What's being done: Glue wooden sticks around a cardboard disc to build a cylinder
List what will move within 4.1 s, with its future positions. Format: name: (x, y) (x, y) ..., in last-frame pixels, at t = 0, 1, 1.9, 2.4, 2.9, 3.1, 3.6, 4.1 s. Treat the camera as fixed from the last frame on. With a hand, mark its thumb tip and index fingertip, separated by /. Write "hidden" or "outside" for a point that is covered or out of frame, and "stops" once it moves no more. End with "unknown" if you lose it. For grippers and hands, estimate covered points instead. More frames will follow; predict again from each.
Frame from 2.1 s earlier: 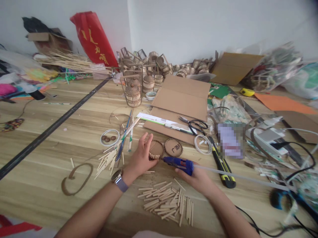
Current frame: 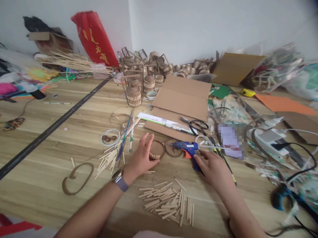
short wooden stick: (180, 184) (177, 166) (160, 157) (160, 157) (160, 158) (159, 159) hidden hidden
right hand: (194, 155)/(195, 157) (178, 166)/(176, 169) (164, 158)/(160, 159) (165, 158)/(160, 159) (164, 157)/(159, 156) (169, 155)/(168, 156) (174, 153)/(175, 157) (186, 153)/(190, 157)

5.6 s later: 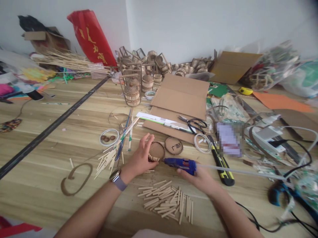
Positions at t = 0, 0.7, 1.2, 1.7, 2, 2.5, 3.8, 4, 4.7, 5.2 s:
blue hot glue gun: (183, 165) (181, 166) (181, 166) (181, 167) (181, 167) (183, 164) (187, 146) stops
short wooden stick: (160, 182) (160, 182) (160, 182) (160, 182) (160, 182) (160, 182) (164, 166) (164, 163) (161, 159) (159, 159)
right hand: (177, 169)/(177, 169) (176, 170)/(177, 172) (175, 170)/(177, 172) (176, 171)/(178, 173) (176, 171)/(177, 173) (177, 167)/(178, 167) (160, 181)/(154, 180) (168, 167)/(162, 168) (165, 161)/(161, 161) (163, 160)/(160, 161)

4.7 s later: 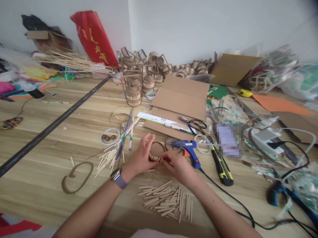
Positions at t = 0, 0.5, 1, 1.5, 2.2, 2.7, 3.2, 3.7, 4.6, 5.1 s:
blue hot glue gun: (187, 147) (187, 147) (187, 147) (187, 147) (187, 146) (189, 157) (182, 165) stops
right hand: (165, 161)/(161, 161) (163, 160)/(160, 161) (162, 159)/(160, 161) (171, 156)/(166, 151) (187, 151)/(192, 156) (183, 160)/(184, 163) (178, 168)/(176, 169) (176, 170)/(175, 170) (176, 169)/(174, 168) (175, 169)/(174, 167)

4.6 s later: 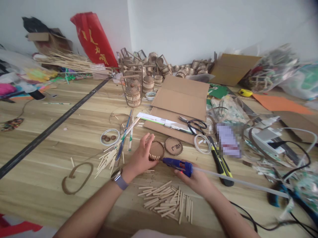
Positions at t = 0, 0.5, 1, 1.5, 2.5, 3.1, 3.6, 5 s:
blue hot glue gun: (179, 165) (179, 166) (181, 164) (189, 149) stops
short wooden stick: (165, 185) (165, 185) (165, 185) (165, 185) (170, 167) (161, 159) stops
right hand: (176, 170)/(174, 168) (175, 170)/(174, 168) (177, 167)/(176, 166) (194, 154)/(194, 156) (171, 169)/(168, 172) (164, 161)/(161, 162) (162, 159)/(159, 161) (161, 159)/(160, 161)

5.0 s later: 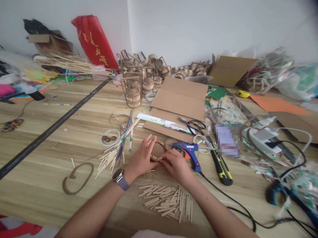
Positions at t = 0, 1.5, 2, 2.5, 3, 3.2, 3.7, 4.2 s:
blue hot glue gun: (188, 149) (191, 156) (181, 165) (180, 166) (178, 167) (179, 167) (178, 167) (189, 151)
right hand: (161, 159)/(160, 162) (186, 160)/(185, 164) (176, 169)/(174, 168) (175, 170)/(174, 168) (174, 170)/(173, 167) (174, 170)/(173, 166) (174, 170)/(173, 166) (187, 154)/(186, 161)

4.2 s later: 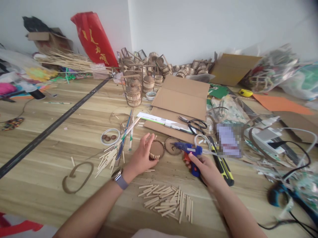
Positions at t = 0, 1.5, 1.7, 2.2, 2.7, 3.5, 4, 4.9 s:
short wooden stick: (146, 186) (149, 174) (165, 157) (162, 158) (161, 157) stops
right hand: (188, 153)/(187, 161) (156, 176)/(147, 174) (166, 161)/(163, 162) (165, 158)/(162, 160) (162, 158)/(159, 160) (161, 157)/(160, 159) (161, 157)/(160, 159) (162, 157)/(159, 156)

